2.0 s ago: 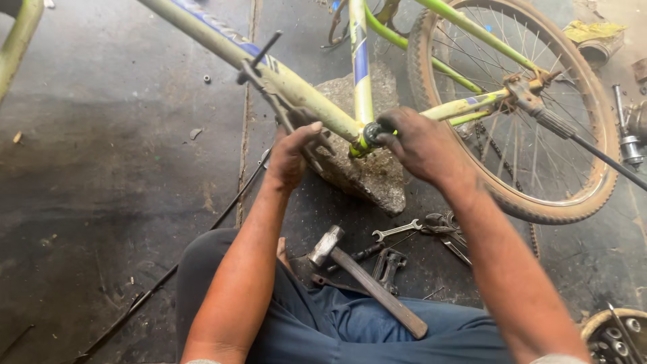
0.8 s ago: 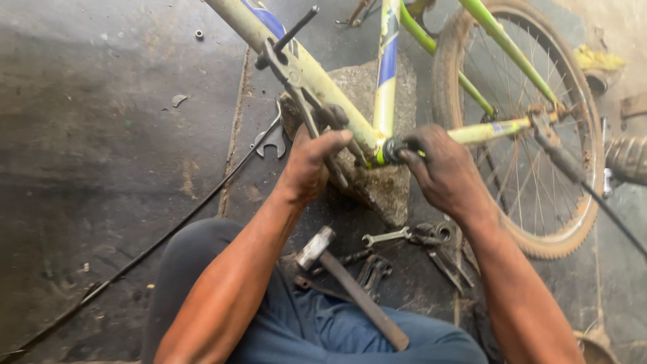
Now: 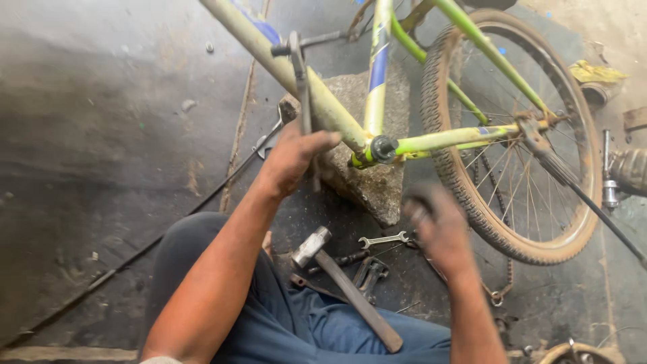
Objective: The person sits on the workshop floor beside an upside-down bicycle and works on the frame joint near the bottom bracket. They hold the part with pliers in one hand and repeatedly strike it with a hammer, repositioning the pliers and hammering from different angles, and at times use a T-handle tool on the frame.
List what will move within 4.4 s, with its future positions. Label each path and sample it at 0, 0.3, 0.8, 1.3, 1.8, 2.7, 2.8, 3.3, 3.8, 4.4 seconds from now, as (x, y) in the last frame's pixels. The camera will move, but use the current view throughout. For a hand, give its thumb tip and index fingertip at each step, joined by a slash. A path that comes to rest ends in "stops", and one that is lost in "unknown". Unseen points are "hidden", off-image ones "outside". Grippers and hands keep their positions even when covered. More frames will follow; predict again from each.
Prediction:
wooden-handled hammer: (344, 281) (336, 268) (337, 264) (338, 263) outside (535, 177) outside (634, 213) (610, 222) (421, 163)
steel combination pliers: (303, 96) (335, 121) (356, 131) (363, 134) (378, 138) (373, 137) (369, 137) (365, 133) (363, 131) (350, 116)
black metal punch: (311, 41) (371, 107) (393, 124) (401, 128) (414, 134) (408, 138) (404, 139) (399, 138) hidden hidden
left hand: (334, 139)/(332, 132) (307, 166)/(296, 138) (321, 160)/(314, 137) (321, 162)/(320, 135) (324, 163)/(328, 135) (322, 148)/(331, 125) (318, 153)/(325, 128) (316, 144)/(323, 123) (318, 140)/(324, 119) (316, 138)/(318, 111)
right hand: (405, 212)/(411, 190) (337, 296)/(355, 275) (333, 283)/(347, 269) (335, 281)/(348, 268) (581, 284)/(599, 244) (502, 233)/(520, 211) (520, 233)/(539, 220) (509, 227)/(524, 213) (481, 230)/(518, 206) (437, 194)/(465, 163)

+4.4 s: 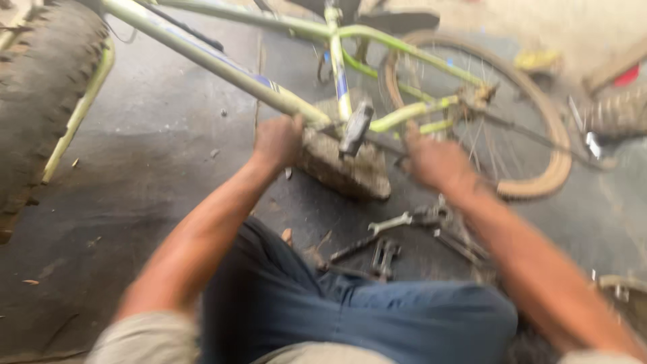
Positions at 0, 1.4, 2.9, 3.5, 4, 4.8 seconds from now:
wooden-handled hammer: (376, 142) (433, 224) (415, 150) (434, 156) (371, 192) (368, 261)
steel combination pliers: (321, 128) (355, 121) (360, 121) (356, 118) (297, 141) (276, 127)
black metal punch: hidden (379, 117) (381, 122) hidden hidden (268, 91)
left hand: (301, 150)/(298, 130) (322, 140)/(318, 122) (321, 135)/(323, 123) (327, 127)/(325, 115) (267, 137)/(267, 127) (301, 136)/(297, 139)
right hand: (397, 162)/(408, 134) (421, 235)/(412, 233) (405, 177)/(414, 169) (422, 179)/(422, 181) (372, 220)/(381, 211) (365, 170)/(378, 141)

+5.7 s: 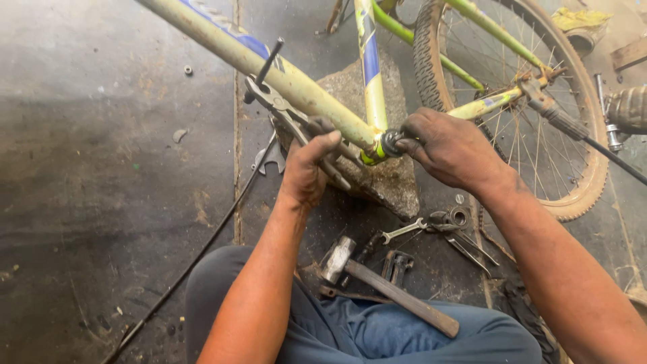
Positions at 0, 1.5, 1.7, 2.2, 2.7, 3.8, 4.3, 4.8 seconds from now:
wooden-handled hammer: (379, 283) (379, 283) (379, 283) (360, 270) (359, 268) (420, 176) (439, 239) (374, 269)
steel combination pliers: (285, 113) (290, 113) (291, 115) (356, 138) (370, 131) (349, 128) (363, 126) (354, 230)
black metal punch: (265, 69) (276, 66) (284, 64) (390, 125) (403, 122) hidden (400, 116) (382, 197)
left hand: (333, 136)/(330, 125) (338, 144)/(334, 134) (334, 145)/(329, 136) (326, 174)/(313, 155) (331, 160)/(320, 138) (312, 125)/(314, 110) (323, 174)/(307, 144) (353, 279)/(338, 246)
right hand: (398, 142)/(411, 135) (384, 164)/(377, 131) (394, 156)/(420, 141) (350, 284)/(362, 268) (351, 277)/(359, 261) (411, 195)/(421, 176) (425, 243)/(416, 236) (371, 272)/(380, 257)

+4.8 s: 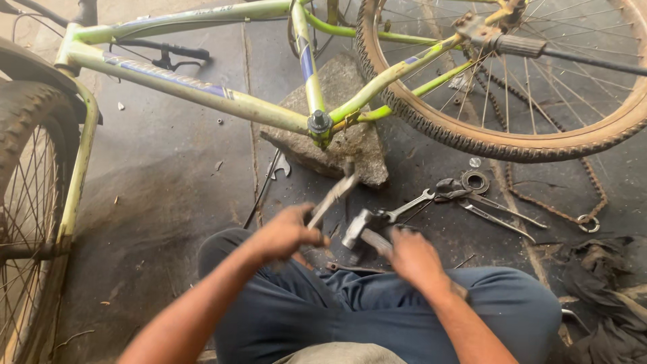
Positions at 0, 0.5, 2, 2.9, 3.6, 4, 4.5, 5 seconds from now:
wooden-handled hammer: (382, 244) (395, 250) (381, 237) (492, 45) (396, 91) (461, 46) (457, 54) (427, 278)
steel combination pliers: (329, 202) (339, 294) (302, 101) (311, 101) (317, 97) (321, 94) (322, 93) (288, 176)
black metal punch: (349, 170) hidden (327, 97) (336, 99) (338, 96) (341, 97) (343, 96) (277, 94)
left hand: (325, 241)/(325, 220) (336, 351)/(336, 290) (272, 127)/(263, 113) (271, 117)/(272, 108) (275, 107)/(278, 98) (280, 104)/(284, 96) (282, 99)/(286, 93) (262, 200)/(262, 189)
right hand: (382, 248)/(393, 233) (335, 265)/(329, 259) (373, 248)/(382, 235) (494, 45)/(482, 31) (390, 113)/(388, 96) (432, 2)/outside (433, 15)/outside (407, 270)/(411, 258)

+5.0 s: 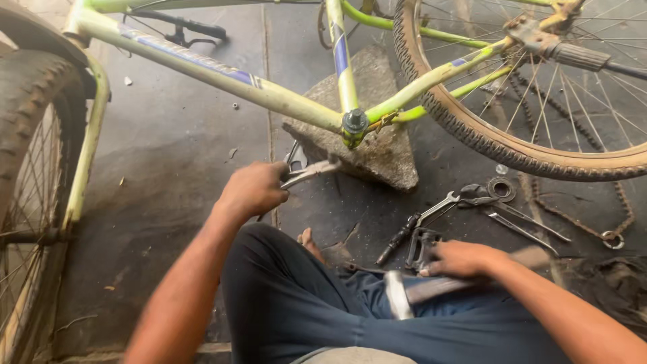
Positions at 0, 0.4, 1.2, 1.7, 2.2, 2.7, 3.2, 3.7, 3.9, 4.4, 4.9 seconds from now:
wooden-handled hammer: (445, 285) (428, 264) (445, 272) (445, 272) (445, 272) (445, 272) (445, 272) (445, 272) (445, 272) (445, 272) (426, 263)
steel combination pliers: (308, 172) (270, 116) (286, 121) (285, 116) (290, 138) (291, 137) (291, 138) (284, 132) (276, 128) (282, 120) (328, 112)
black metal punch: (306, 84) (254, 79) (256, 91) (253, 98) (262, 111) (262, 111) (262, 112) (255, 106) (246, 103) (256, 90) (358, 95)
lime green bicycle: (347, 86) (347, 86) (347, 86) (347, 86) (347, 86) (347, 86) (347, 86) (368, 111) (362, 108) (364, 65) (364, 65)
left hand: (280, 195)/(279, 183) (304, 124)/(305, 129) (322, 123)/(316, 114) (317, 117)/(318, 104) (328, 149)/(329, 137) (329, 147)/(328, 136) (327, 147)/(327, 134) (322, 142)/(322, 131) (310, 141)/(312, 131) (309, 127)/(313, 129) (321, 144)/(303, 128)
right hand: (423, 275)/(426, 262) (434, 258)/(442, 246) (380, 117)/(387, 118) (370, 117)/(390, 110) (393, 159)/(405, 149) (386, 178)/(404, 132) (420, 174)/(416, 122) (478, 100)/(479, 97) (478, 95)/(474, 94) (455, 133)/(463, 98) (420, 285)/(429, 265)

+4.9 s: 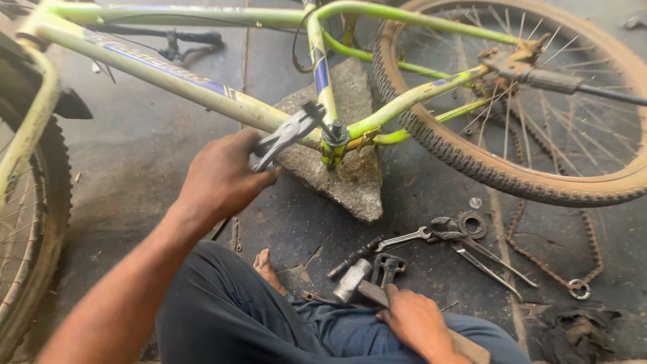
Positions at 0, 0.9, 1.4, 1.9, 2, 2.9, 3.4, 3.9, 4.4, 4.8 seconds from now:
wooden-handled hammer: (384, 298) (601, 141) (589, 166) (458, 183) (468, 194) (443, 209) (409, 114) (502, 75) (515, 74) (560, 84)
steel combination pliers: (286, 136) (326, 106) (340, 111) (272, 153) (280, 139) (327, 93) (327, 95) (334, 93) (340, 93) (341, 96)
black metal punch: (319, 120) (352, 105) (371, 113) (300, 152) (312, 133) (353, 99) (354, 106) (358, 104) (364, 105) (366, 106)
left hand: (275, 171)/(258, 151) (274, 117)/(275, 104) (288, 106)/(296, 97) (236, 167)/(243, 153) (251, 163)/(259, 141) (280, 111)/(281, 98) (275, 108)/(280, 96) (284, 106)/(291, 101) (291, 102)/(305, 92) (290, 106)/(303, 100)
right hand: (379, 316)/(391, 295) (569, 156)/(551, 171) (553, 105)/(566, 74) (439, 179)/(438, 173) (456, 183)/(450, 176) (436, 202)/(430, 197) (424, 136)/(422, 116) (448, 50)/(463, 12) (457, 57)/(474, 19) (503, 54)/(525, 14)

